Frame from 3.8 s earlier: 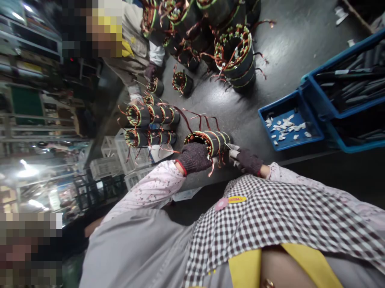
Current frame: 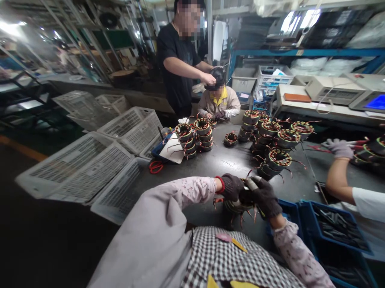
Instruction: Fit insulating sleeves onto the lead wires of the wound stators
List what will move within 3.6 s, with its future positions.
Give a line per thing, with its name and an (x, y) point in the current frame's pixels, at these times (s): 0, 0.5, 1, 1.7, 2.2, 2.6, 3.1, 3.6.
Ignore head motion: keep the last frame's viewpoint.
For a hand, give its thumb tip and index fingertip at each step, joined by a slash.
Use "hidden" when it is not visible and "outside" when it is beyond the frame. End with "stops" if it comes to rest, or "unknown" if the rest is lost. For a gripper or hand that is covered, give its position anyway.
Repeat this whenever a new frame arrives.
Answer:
left hand: (235, 204)/(237, 196) (242, 209)/(244, 203) (250, 208)/(253, 195) (251, 203)/(252, 193) (249, 202)/(252, 195) (255, 209)/(261, 198) (251, 207)/(249, 200) (245, 203)/(239, 202)
right hand: (246, 180)/(246, 185) (243, 183)/(241, 182) (253, 179)/(253, 181) (254, 183)/(250, 185) (255, 184)/(251, 184) (258, 182)/(257, 181) (254, 183)/(250, 181) (253, 184)/(250, 181)

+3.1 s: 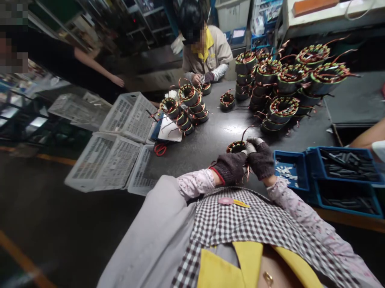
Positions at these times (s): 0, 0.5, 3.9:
left hand: (246, 167)/(245, 161) (239, 165)/(235, 165) (237, 146)/(232, 137)
right hand: (246, 144)/(244, 142) (246, 145)/(244, 143) (356, 172)/(353, 178)

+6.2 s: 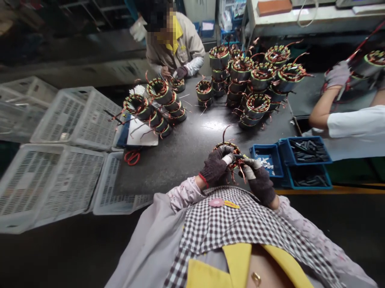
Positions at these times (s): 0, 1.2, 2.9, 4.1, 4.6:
left hand: (237, 154)/(234, 152) (242, 154)/(235, 152) (239, 153)/(226, 146) (237, 154)/(227, 148) (238, 154)/(230, 147)

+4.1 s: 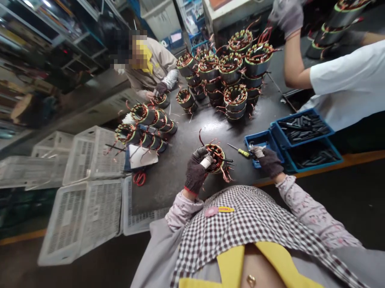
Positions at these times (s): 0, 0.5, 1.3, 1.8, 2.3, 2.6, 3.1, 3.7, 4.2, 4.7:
wound stator with lead wires: (213, 158) (213, 156) (214, 155) (214, 155) (215, 155) (214, 156) (208, 152) stops
left hand: (215, 156)/(209, 151) (216, 155)/(210, 150) (218, 152)/(213, 148) (218, 152)/(212, 148) (217, 152)/(212, 148) (216, 152)/(212, 148) (249, 148)/(253, 145) (274, 144)/(271, 143) (270, 133)/(260, 133) (275, 130)/(261, 133)
right hand: (253, 147)/(251, 151) (265, 150)/(263, 149) (269, 136)/(267, 138) (271, 138)/(268, 139) (270, 146)/(265, 149) (265, 144)/(264, 143) (257, 140)/(257, 147) (301, 137)/(295, 137) (294, 132)/(292, 134) (273, 131)/(272, 130)

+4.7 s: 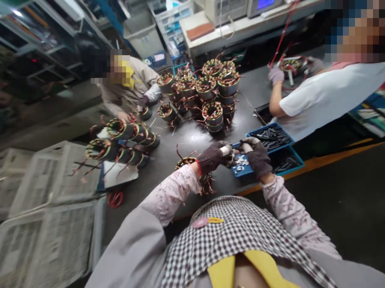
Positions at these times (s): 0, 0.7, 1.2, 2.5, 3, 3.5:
wound stator with lead wires: (187, 166) (192, 173) (193, 173) (191, 174) stops
left hand: (239, 148)/(230, 150) (183, 163)/(182, 161) (189, 166)/(188, 166) (182, 170)/(176, 167) (185, 171)/(181, 168) (187, 173)/(183, 168)
right hand: (242, 146)/(242, 145) (216, 177)/(215, 174) (204, 175)/(205, 175) unknown

